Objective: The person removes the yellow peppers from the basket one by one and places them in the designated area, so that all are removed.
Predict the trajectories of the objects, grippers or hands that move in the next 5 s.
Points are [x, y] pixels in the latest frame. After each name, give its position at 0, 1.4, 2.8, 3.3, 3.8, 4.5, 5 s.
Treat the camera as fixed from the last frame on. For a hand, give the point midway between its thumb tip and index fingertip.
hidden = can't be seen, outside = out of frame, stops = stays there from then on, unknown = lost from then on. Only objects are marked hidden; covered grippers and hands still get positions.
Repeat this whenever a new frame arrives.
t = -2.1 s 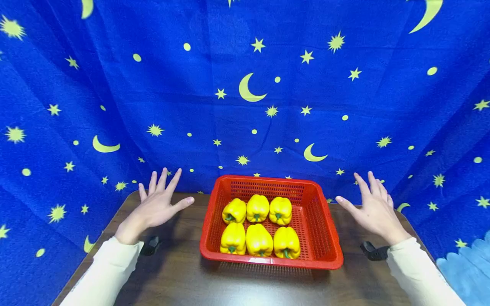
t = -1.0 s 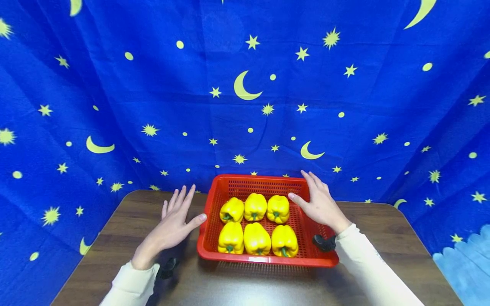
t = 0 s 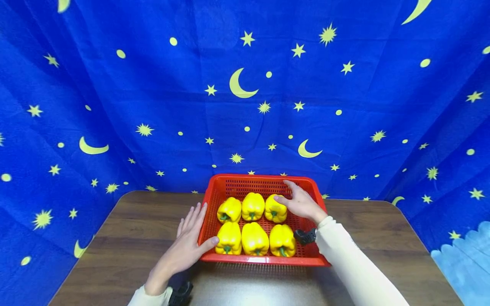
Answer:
yellow bell pepper: [276, 208] [275, 208] [280, 201] [289, 197] [301, 194] [320, 192] [331, 192]
right hand: [278, 188] [271, 204] [279, 197] [288, 194] [301, 191] [321, 191] [332, 191]

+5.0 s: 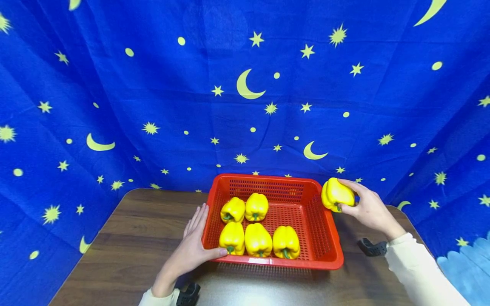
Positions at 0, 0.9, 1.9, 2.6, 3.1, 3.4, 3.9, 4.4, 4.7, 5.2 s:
yellow bell pepper: [337, 195] [342, 201] [342, 212] stops
right hand: [338, 194] [342, 200] [340, 211] [338, 210] [339, 209] [340, 208] [341, 199] [326, 191] [313, 187] [290, 185]

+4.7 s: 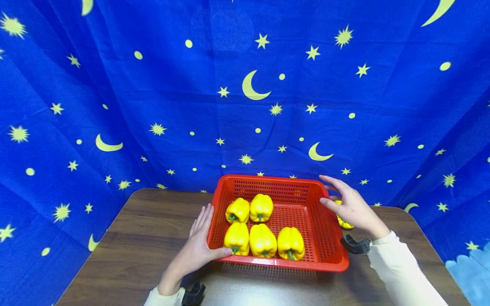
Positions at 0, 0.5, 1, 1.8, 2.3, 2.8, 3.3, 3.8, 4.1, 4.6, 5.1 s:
yellow bell pepper: [261, 207] [261, 207] [261, 207] [261, 207] [261, 207] [261, 208] [261, 208] [263, 206] [266, 204] [270, 204] [278, 203]
right hand: [318, 188] [295, 186] [278, 189] [261, 198] [258, 204] [257, 205] [258, 206] [261, 204] [264, 201] [268, 201] [276, 201]

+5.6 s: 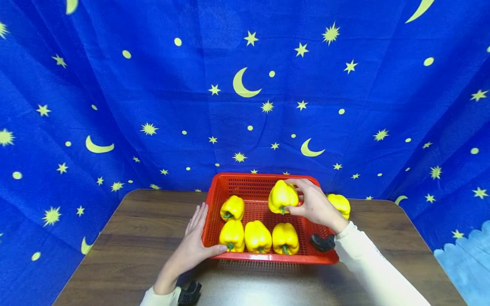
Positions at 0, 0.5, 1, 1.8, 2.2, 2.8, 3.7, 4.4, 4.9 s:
yellow bell pepper: [283, 197] [295, 197] [310, 197] [336, 196] [345, 196] [358, 198] [366, 204] [364, 210] [363, 211]
right hand: [283, 196] [295, 197] [312, 196] [338, 197] [347, 197] [360, 198] [369, 204] [365, 210] [363, 210]

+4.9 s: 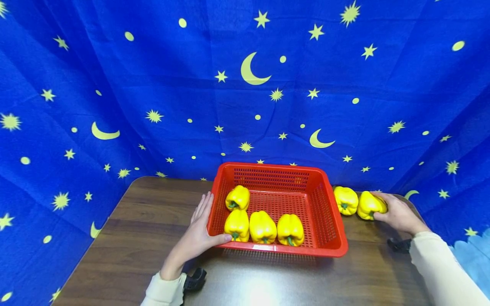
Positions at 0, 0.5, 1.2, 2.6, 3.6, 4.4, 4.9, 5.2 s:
right hand: [371, 205] [372, 203] [355, 186] [270, 181] [240, 188] [233, 195] stops

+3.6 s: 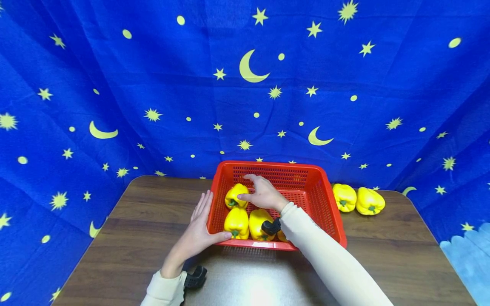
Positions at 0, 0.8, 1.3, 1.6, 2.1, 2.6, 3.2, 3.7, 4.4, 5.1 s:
yellow bell pepper: [237, 196] [236, 196] [237, 197] [237, 197] [236, 197] [240, 192] [245, 189] [257, 188] [284, 190] [312, 189]
right hand: [239, 186] [232, 193] [233, 192] [233, 193] [233, 193] [236, 187] [243, 183] [255, 182] [283, 184] [314, 184]

